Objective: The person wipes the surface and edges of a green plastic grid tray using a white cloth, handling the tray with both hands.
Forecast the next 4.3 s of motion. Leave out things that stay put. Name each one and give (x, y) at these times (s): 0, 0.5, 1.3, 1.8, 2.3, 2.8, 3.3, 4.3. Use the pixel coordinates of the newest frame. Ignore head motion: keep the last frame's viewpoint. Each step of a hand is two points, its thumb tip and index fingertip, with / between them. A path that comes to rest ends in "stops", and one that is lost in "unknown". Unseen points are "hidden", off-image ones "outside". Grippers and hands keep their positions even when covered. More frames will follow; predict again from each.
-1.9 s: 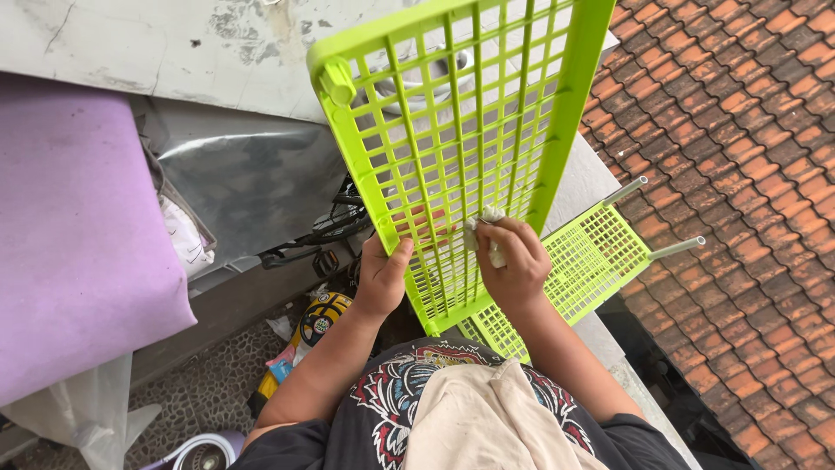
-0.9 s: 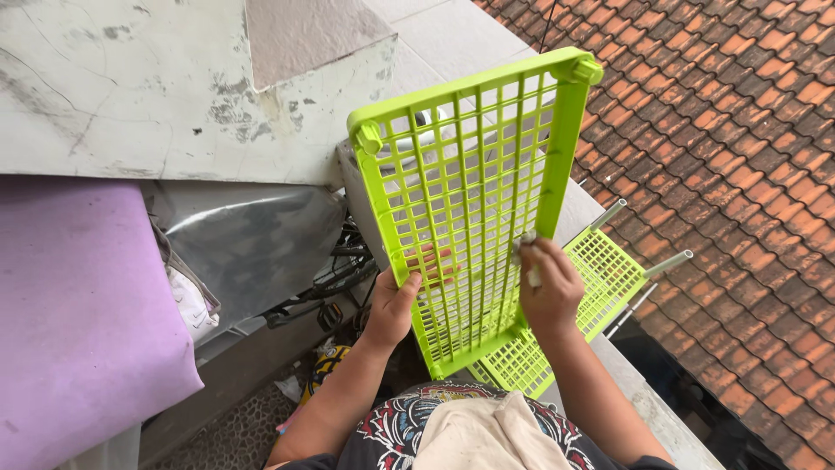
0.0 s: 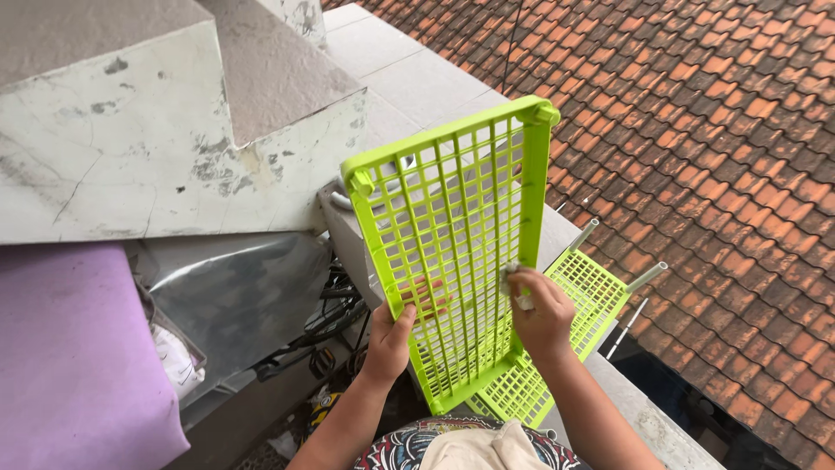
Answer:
green plastic grid tray: (457, 261) (481, 261) (484, 255) (467, 248) (449, 249) (460, 250) (469, 252) (472, 249)
small white cloth: (515, 282) (541, 280) (547, 286) (525, 307) (526, 300) (524, 295) (540, 294) (542, 299)
left hand: (412, 305)/(427, 280) (431, 306)/(445, 281) (431, 313)/(444, 291) (422, 304)/(434, 280) (407, 309)/(423, 288) (418, 307)/(434, 293) (423, 306)/(438, 290) (427, 305)/(444, 290)
right hand: (510, 283)/(512, 276) (536, 279)/(539, 269) (550, 277)/(554, 264) (516, 306)/(520, 300) (522, 294)/(525, 290) (511, 292)/(516, 288) (533, 282)/(541, 277) (541, 289)/(542, 284)

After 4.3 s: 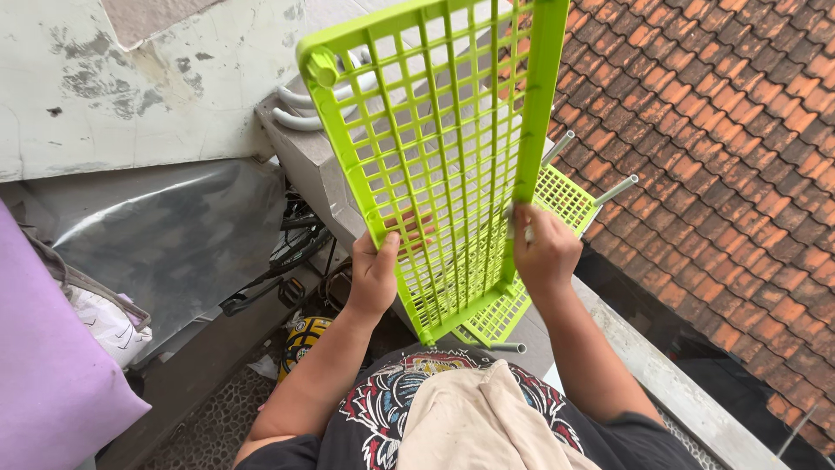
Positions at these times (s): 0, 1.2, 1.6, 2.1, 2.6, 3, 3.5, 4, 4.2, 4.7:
green plastic grid tray: (444, 170) (433, 160) (432, 161) (439, 161) (416, 154) (411, 151) (408, 161) (395, 165) stops
small white cloth: (519, 222) (520, 210) (469, 231) (479, 227) (464, 230) (411, 234) (420, 245) (389, 257) stops
left hand: (394, 236)/(413, 217) (384, 222)/(400, 204) (383, 223)/(399, 205) (395, 226)/(412, 207) (374, 222)/(392, 200) (375, 224)/(390, 209) (370, 233)/(386, 212) (361, 233)/(378, 215) (361, 231)/(378, 210) (362, 227)/(378, 204)
right hand: (518, 211)/(520, 207) (520, 210)/(524, 205) (461, 231)/(464, 225) (467, 223)/(474, 219) (452, 224)/(460, 223) (400, 243)/(406, 239) (406, 250)/(415, 247) (404, 271)/(392, 267) (400, 281)/(387, 278) (396, 278)/(385, 272)

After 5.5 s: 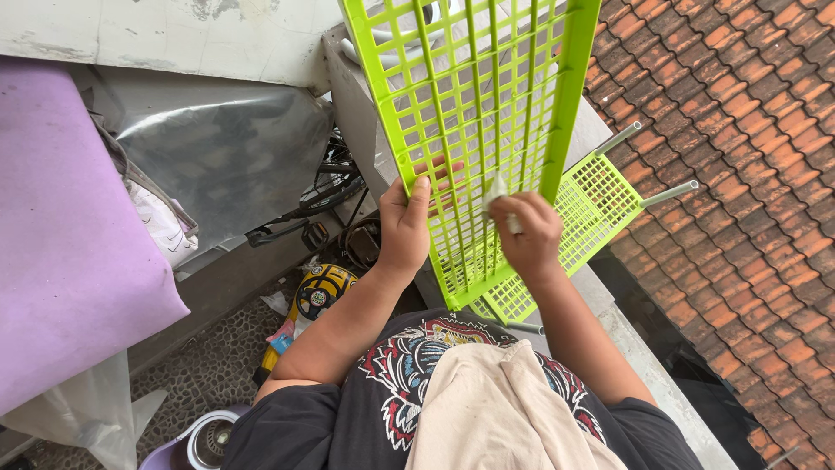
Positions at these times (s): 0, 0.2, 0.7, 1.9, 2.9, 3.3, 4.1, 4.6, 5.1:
green plastic grid tray: (472, 120) (470, 119) (481, 121) (474, 104) (476, 111) (499, 111) (513, 126) (548, 126) (538, 140)
small white cloth: (500, 201) (501, 197) (507, 197) (448, 238) (488, 238) (496, 235) (508, 244) (531, 230) (523, 231)
left hand: (422, 177)/(443, 157) (421, 177)/(442, 156) (430, 181)/(452, 160) (416, 152)/(438, 130) (417, 153)/(438, 133) (440, 157)/(464, 137) (451, 126)/(476, 117) (480, 154)/(505, 163) (471, 193)/(501, 195)
right hand: (495, 206)/(496, 202) (495, 204)/(499, 198) (498, 203)/(504, 200) (445, 249)/(444, 240) (479, 232)/(485, 226) (483, 233)/(493, 234) (502, 238)/(513, 237) (526, 220)/(539, 219) (519, 220)/(530, 223)

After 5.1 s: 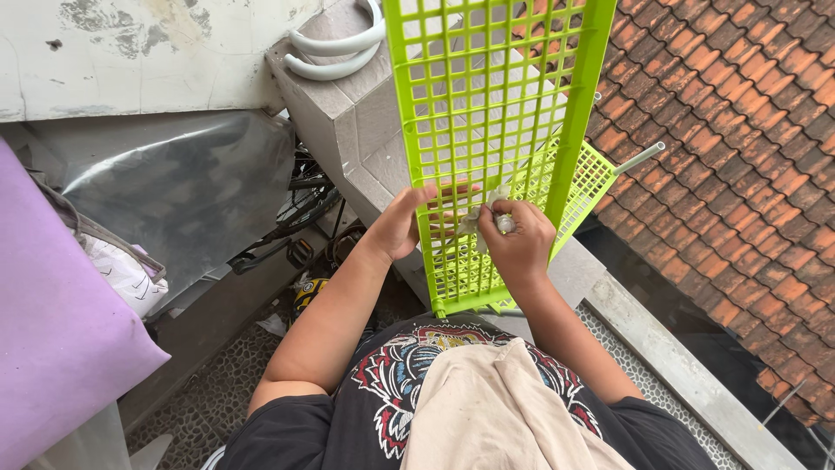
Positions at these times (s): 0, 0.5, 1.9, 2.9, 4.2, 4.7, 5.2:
green plastic grid tray: (489, 124) (468, 122) (518, 137) (489, 132) (492, 137) (496, 134) (474, 142)
small white cloth: (491, 218) (483, 219) (504, 204) (505, 194) (533, 185) (537, 186) (542, 209)
left hand: (431, 189)/(464, 185) (422, 190)/(444, 174) (453, 249)/(470, 214) (435, 238)/(448, 203) (434, 244)/(447, 209) (433, 241)/(446, 205) (418, 241)/(430, 207)
right hand: (485, 207)/(496, 209) (471, 212)/(481, 214) (501, 193)/(509, 197) (500, 187)/(513, 188) (523, 183)/(538, 187) (529, 182)/(542, 191) (539, 210)/(548, 203)

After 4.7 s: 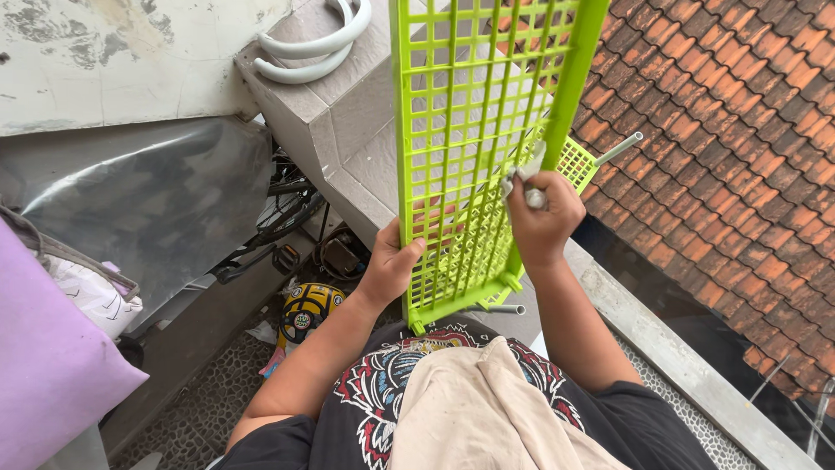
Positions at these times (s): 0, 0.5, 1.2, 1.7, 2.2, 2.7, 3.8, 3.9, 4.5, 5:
green plastic grid tray: (480, 131) (459, 139) (466, 139) (465, 134) (473, 134) (477, 134) (470, 131) (465, 130) (459, 129) (455, 120)
small white cloth: (524, 180) (531, 204) (527, 210) (514, 213) (483, 227) (467, 230) (444, 231) (444, 230) (446, 237) (433, 244)
left hand: (423, 241)/(434, 204) (409, 241)/(419, 207) (412, 241)/(424, 203) (414, 241)/(426, 200) (421, 235)/(432, 198) (427, 232)/(437, 198) (424, 225)/(434, 199) (422, 225)/(433, 199) (411, 218)/(421, 190) (407, 207)/(417, 181)
right hand: (516, 177)/(530, 186) (528, 204)/(536, 197) (530, 207)/(534, 194) (508, 207)/(518, 202) (486, 230)/(483, 221) (464, 243)/(452, 234) (441, 251)/(432, 238) (441, 246)/(434, 236) (445, 246)/(440, 237) (435, 263)/(423, 255)

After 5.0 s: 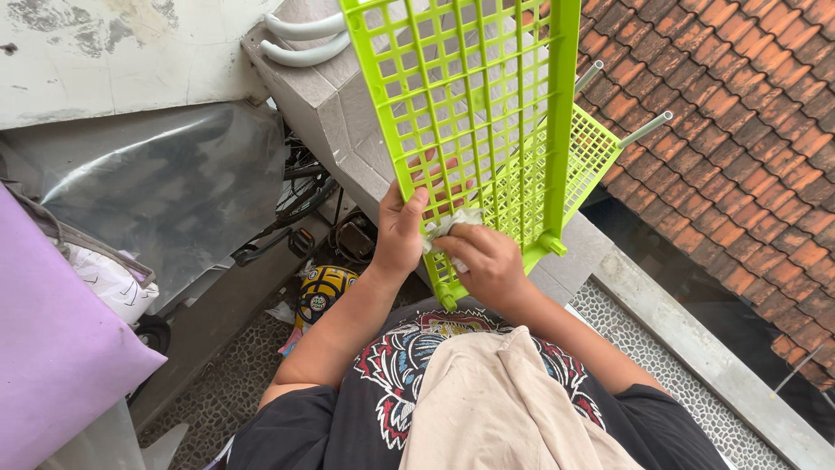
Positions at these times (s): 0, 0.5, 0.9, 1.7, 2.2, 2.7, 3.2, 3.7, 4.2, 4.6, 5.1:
green plastic grid tray: (472, 104) (475, 102) (477, 110) (506, 123) (490, 119) (504, 119) (504, 118) (493, 119) (481, 115) (471, 117) (473, 115)
small white cloth: (449, 231) (462, 219) (492, 220) (527, 224) (526, 221) (513, 210) (508, 211) (508, 213) (489, 232) (483, 234) (519, 222)
left hand: (423, 194)/(433, 168) (434, 194)/(445, 169) (432, 199)/(444, 169) (450, 214)/(461, 176) (439, 211)/(447, 173) (447, 213)/(457, 177) (453, 216)/(462, 179) (450, 217)/(457, 181) (439, 210)/(446, 175) (427, 205)/(434, 167) (423, 205)/(430, 165)
right hand: (451, 251)/(439, 242) (459, 228)/(457, 219) (489, 227)/(488, 216) (520, 219)/(529, 217) (518, 219)/(523, 215) (516, 223)/(509, 206) (503, 201)/(512, 197) (498, 211)/(509, 204) (482, 240)/(487, 232) (477, 255)/(467, 243) (513, 230)/(509, 219)

